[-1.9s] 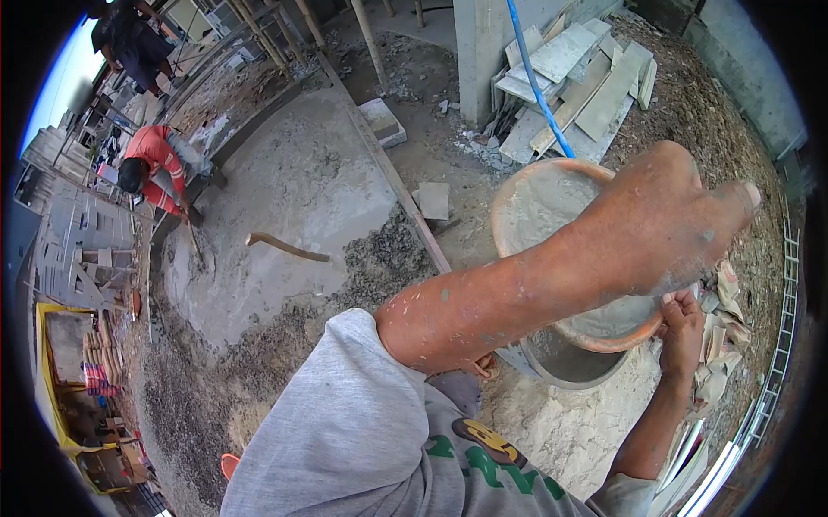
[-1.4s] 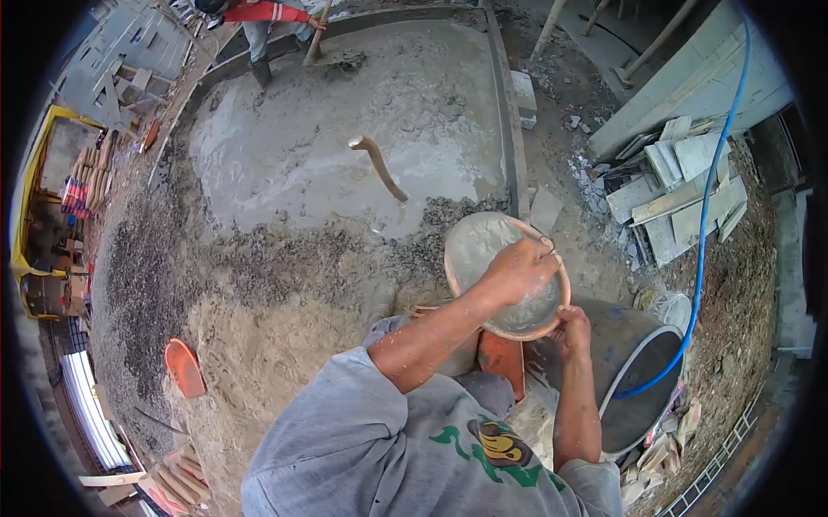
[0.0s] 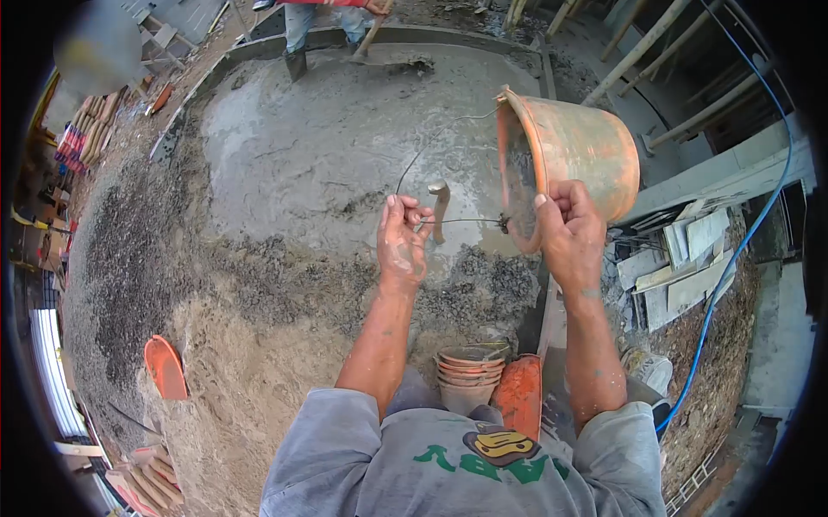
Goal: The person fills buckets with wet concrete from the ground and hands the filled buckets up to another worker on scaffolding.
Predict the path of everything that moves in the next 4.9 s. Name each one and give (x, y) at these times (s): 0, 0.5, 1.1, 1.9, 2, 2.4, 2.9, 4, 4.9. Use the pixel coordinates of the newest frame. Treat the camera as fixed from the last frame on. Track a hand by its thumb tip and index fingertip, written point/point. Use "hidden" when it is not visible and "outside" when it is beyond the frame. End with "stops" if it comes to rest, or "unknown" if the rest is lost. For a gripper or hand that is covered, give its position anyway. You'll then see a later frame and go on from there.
orange bucket with dark wire handle: (567, 168) (679, 477) (595, 447) (587, 428) (589, 438) (667, 468) (686, 442) (424, 237) (372, 269)
left hand: (390, 199)/(408, 206) (690, 461)/(680, 464) (613, 413)/(607, 410) (613, 430)/(605, 420) (617, 441)/(607, 433) (698, 496)/(688, 489) (736, 466)/(718, 461) (322, 228)/(327, 230) (354, 247)/(356, 252)
right hand: (539, 200)/(547, 203) (668, 494)/(663, 497) (605, 430)/(601, 434) (574, 441)/(569, 441) (576, 453)/(571, 452) (645, 497)/(641, 500) (684, 466)/(679, 470) (378, 241)/(381, 234) (485, 351)/(499, 379)

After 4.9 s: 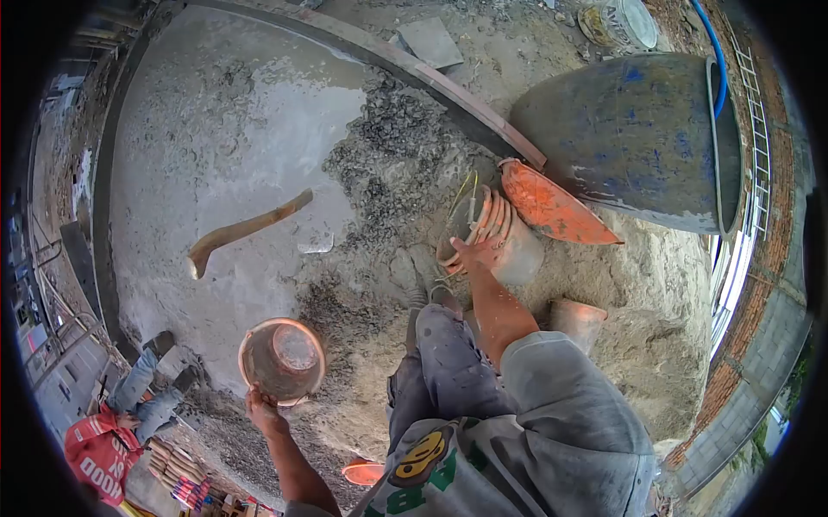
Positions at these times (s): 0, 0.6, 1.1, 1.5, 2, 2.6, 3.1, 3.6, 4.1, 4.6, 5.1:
orange bucket with dark wire handle: (282, 362) (327, 329) (336, 323) (347, 335) (320, 347) (268, 370) (195, 338) (159, 301) (107, 305) (81, 288) (104, 141)
cement-coated orange bucket (base of nested stack): (498, 240) (453, 210) (315, 102) stops
stack of grey buckets: hidden (511, 341) (511, 341) (507, 350) (494, 350) (415, 248) (362, 177) stops
hoe with wooden handle: (248, 229) (248, 229) (248, 229) (248, 229) (248, 229) (248, 229) (248, 229) (243, 243) (266, 299) (244, 341) (146, 229)
orange plastic scoop: (554, 207) (554, 207) (520, 250) (510, 222) stops
left hand: (251, 383)/(258, 381) (281, 381)/(286, 380) (291, 353)/(296, 353) (318, 346)/(318, 346) (290, 375)/(293, 372) (243, 383)/(248, 383) (161, 386)/(168, 382) (143, 308)/(148, 306) (103, 312)/(108, 309) (71, 286)/(77, 281) (66, 149)/(76, 146)
right hand: (453, 239)/(504, 234) (461, 206)/(496, 208) (442, 269)/(462, 259) (526, 364)/(539, 382) (494, 346)/(507, 356) (383, 266)/(393, 251) (354, 186)/(348, 150) (202, 233)/(217, 234) (269, 338)/(282, 333) (247, 324)/(268, 331) (141, 146)/(158, 144)

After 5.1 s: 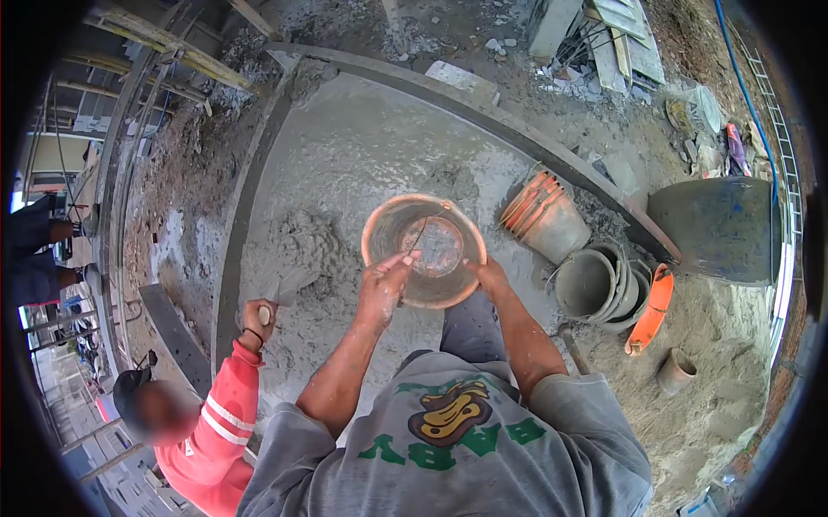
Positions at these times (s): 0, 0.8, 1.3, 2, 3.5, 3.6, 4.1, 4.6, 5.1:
orange bucket with dark wire handle: (423, 251) (498, 141) (416, 147) (316, 145) hidden hidden hidden hidden hidden
orange bucket with yellow handle and grey grip: hidden hidden hidden hidden (527, 197) (527, 197) (527, 197) (531, 191) (511, 178)
left hand: (410, 261)/(417, 257) (437, 163)/(443, 171) (374, 158)/(368, 167) (285, 121)/(289, 134) (88, 117)/(90, 115) (158, 96)/(161, 98) (510, 163)/(526, 153) (507, 188)/(493, 184) (465, 172)/(456, 182)
right hand: (465, 263)/(470, 260) (490, 161)/(521, 152) (444, 157)/(455, 145) (362, 166)/(365, 168) (366, 145)/(376, 153) (408, 173)/(415, 182) (495, 206)/(508, 222) (498, 210)/(514, 218) (494, 203)/(520, 198)

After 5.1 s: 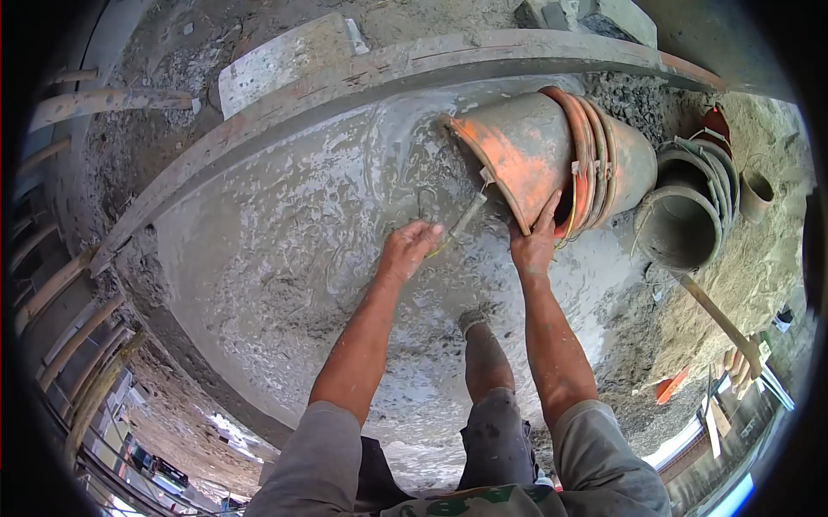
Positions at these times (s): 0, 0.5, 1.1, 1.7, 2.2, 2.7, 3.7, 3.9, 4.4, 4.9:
orange bucket with yellow handle and grey grip: (515, 158) (400, 205) (289, 404) outside hidden hidden hidden hidden hidden hidden
bright orange bucket with yellow handle: (573, 160) (573, 160) (573, 160) (573, 160) (573, 160) (573, 160) (537, 177) (490, 180) (344, 210) (323, 280)
left hand: (440, 227)/(436, 247) (359, 320)/(369, 338) (245, 451)/(259, 433) outside unknown
right hand: (520, 223)/(563, 194) (453, 257)/(459, 202) (351, 399)/(355, 389) (234, 504)/(237, 492) unknown

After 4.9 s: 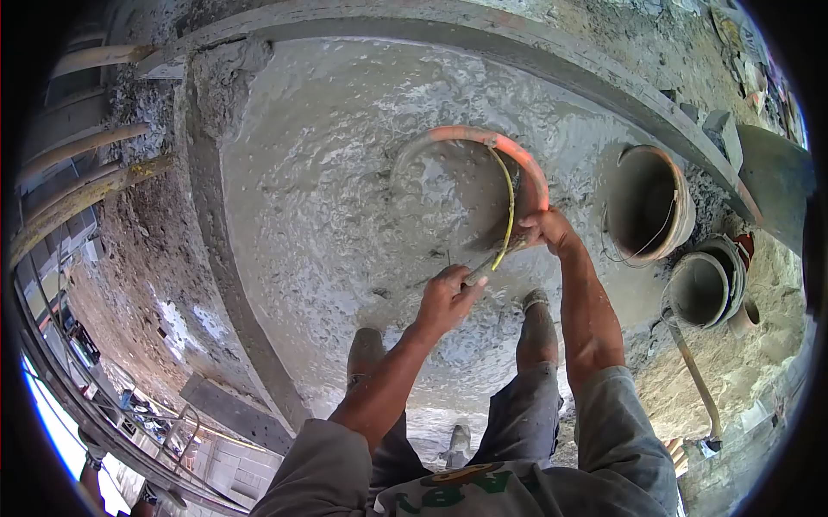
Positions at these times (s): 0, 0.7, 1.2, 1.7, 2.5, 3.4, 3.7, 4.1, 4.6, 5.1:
bright orange bucket with yellow handle: (472, 196) (287, 429) hidden hidden hidden hidden hidden hidden hidden hidden
cement-stained pale orange bucket: (646, 202) (646, 202) (646, 202) (646, 202) (644, 202) (434, 236) (390, 284) (232, 459) hidden hidden
left hand: (484, 273)/(471, 280) outside unknown
right hand: (524, 219)/(524, 215) (418, 431)/(431, 411) outside/(502, 515) unknown

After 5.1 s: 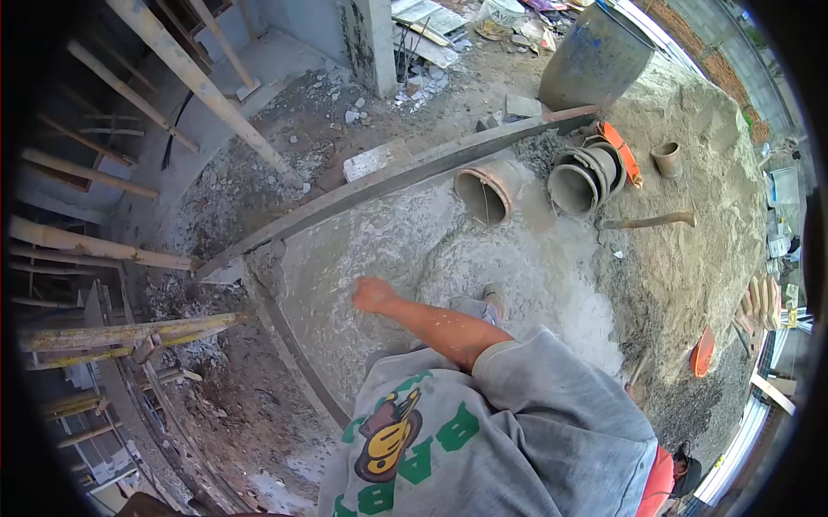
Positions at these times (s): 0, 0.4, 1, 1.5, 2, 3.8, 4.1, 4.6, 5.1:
cement-stained orange bucket: (484, 194) (484, 194) (457, 206) (412, 217) (365, 290) hidden hidden hidden hidden
cement-coated orange bucket (base of nested stack): (502, 187) (502, 187) (502, 187) (502, 187) (502, 187) (502, 187) (502, 187) (448, 191) (383, 261)
left hand: (136, 507)/(139, 507) (472, 244)/(454, 238) (427, 233)/(431, 248) (393, 265)/(399, 276) (356, 316)/(363, 326) outside (412, 268)/(385, 257) (423, 226)/(427, 242) (367, 307)/(373, 315)
right hand: (355, 297)/(359, 287) (516, 224)/(518, 217) (476, 218)/(477, 196) (422, 239)/(420, 214) (391, 290)/(381, 270) (401, 266)/(405, 263) (492, 235)/(505, 217) (449, 218)/(460, 197) (399, 278)/(394, 254)

